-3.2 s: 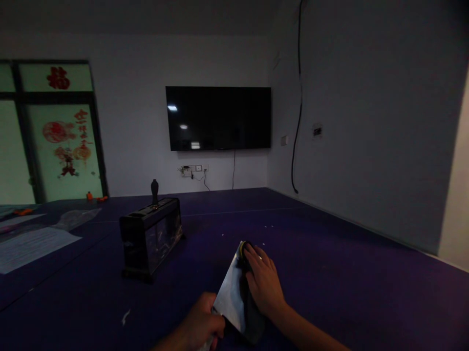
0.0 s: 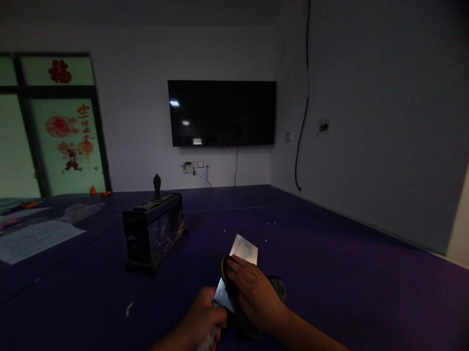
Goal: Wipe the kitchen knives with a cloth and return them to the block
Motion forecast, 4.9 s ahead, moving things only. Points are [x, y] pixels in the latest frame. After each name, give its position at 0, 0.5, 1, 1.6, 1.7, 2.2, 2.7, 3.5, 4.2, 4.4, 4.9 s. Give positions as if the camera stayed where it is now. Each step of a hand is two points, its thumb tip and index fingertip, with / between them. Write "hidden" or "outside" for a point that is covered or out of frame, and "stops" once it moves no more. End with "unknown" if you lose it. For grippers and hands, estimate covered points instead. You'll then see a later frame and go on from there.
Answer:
steel cleaver: [230, 284] [230, 283] [230, 283] [230, 284] [230, 284] [227, 280] [227, 279] [227, 280] [226, 278] [227, 279] [222, 275]
left hand: [224, 319]/[227, 304] [224, 322]/[229, 308] [224, 320]/[226, 303] [223, 323]/[227, 305] [223, 322]/[227, 305] [221, 315]/[222, 299] [224, 317]/[226, 301] [222, 315]/[222, 300] [222, 312]/[224, 297] [223, 314]/[222, 300] [221, 301]/[223, 298]
right hand: [248, 298]/[224, 274] [248, 284]/[230, 259] [247, 304]/[219, 282] [245, 292]/[222, 272] [245, 292]/[222, 273] [235, 308]/[214, 297] [240, 300]/[216, 282] [236, 310]/[213, 291] [235, 309]/[213, 294] [235, 309]/[212, 292] [235, 306]/[218, 301]

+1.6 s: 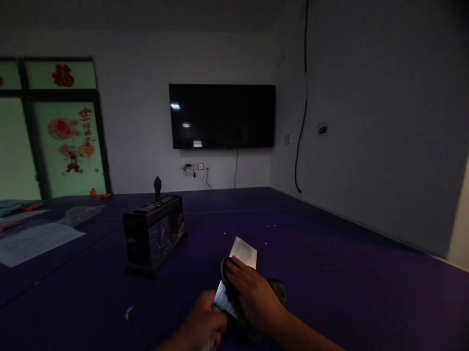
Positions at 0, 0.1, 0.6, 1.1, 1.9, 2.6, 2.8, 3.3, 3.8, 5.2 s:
steel cleaver: [229, 287] [229, 287] [227, 283] [227, 282] [227, 283] [225, 280] [226, 282] [221, 278] [226, 280] [226, 279]
left hand: [223, 326]/[227, 309] [223, 325]/[227, 308] [221, 318]/[222, 302] [223, 321]/[226, 304] [221, 318]/[222, 303] [222, 315]/[224, 300] [223, 317]/[222, 303] [220, 304]/[222, 301] [221, 317]/[223, 301] [221, 315]/[224, 302]
right hand: [245, 295]/[222, 275] [245, 295]/[222, 275] [235, 311]/[214, 300] [240, 303]/[216, 285] [235, 313]/[212, 294] [235, 312]/[213, 296] [235, 312]/[212, 294] [235, 309]/[218, 303] [241, 313]/[215, 290] [244, 311]/[216, 291]

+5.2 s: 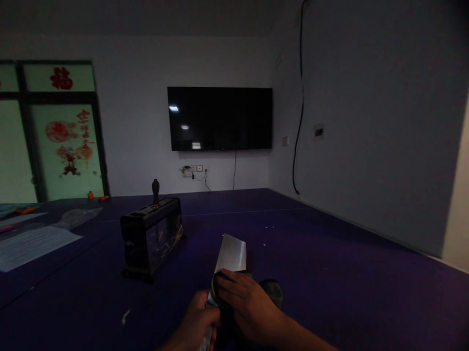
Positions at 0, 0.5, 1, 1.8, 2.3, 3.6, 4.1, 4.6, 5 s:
left hand: [218, 318]/[222, 305] [219, 315]/[221, 303] [219, 323]/[222, 306] [216, 310]/[222, 299] [218, 322]/[221, 306] [215, 309]/[219, 301] [217, 316]/[221, 304] [218, 319]/[223, 307] [214, 307]/[217, 302]
right hand: [241, 314]/[213, 294] [238, 313]/[217, 301] [241, 310]/[214, 289] [238, 310]/[218, 299] [239, 306]/[214, 288] stops

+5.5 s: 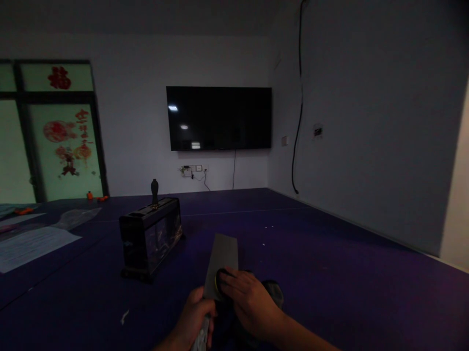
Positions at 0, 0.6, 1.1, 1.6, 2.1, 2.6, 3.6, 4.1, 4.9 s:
steel cleaver: [218, 280] [224, 283] [218, 279] [227, 287] [224, 284] [219, 280] [226, 287] [220, 280] [227, 288]
left hand: [214, 310]/[218, 303] [217, 317]/[221, 308] [214, 307]/[217, 300] [219, 325]/[224, 311] [217, 320]/[222, 307] [215, 310]/[219, 304] [218, 326]/[223, 314] [215, 312]/[220, 303] [218, 329]/[224, 313]
right hand: [238, 303]/[216, 288] [241, 300]/[217, 280] [242, 295]/[222, 275] [243, 292]/[222, 267] [244, 289]/[223, 266] [243, 289]/[226, 268] [244, 288]/[225, 264] stops

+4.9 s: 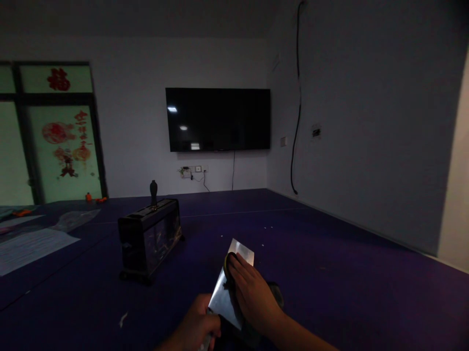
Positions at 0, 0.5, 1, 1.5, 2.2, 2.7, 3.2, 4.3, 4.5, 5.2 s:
left hand: [216, 332]/[222, 315] [216, 324]/[221, 311] [216, 317]/[220, 307] [217, 330]/[223, 316] [218, 331]/[223, 316] [216, 322]/[219, 307] [216, 322]/[220, 307] [216, 331]/[223, 316] stops

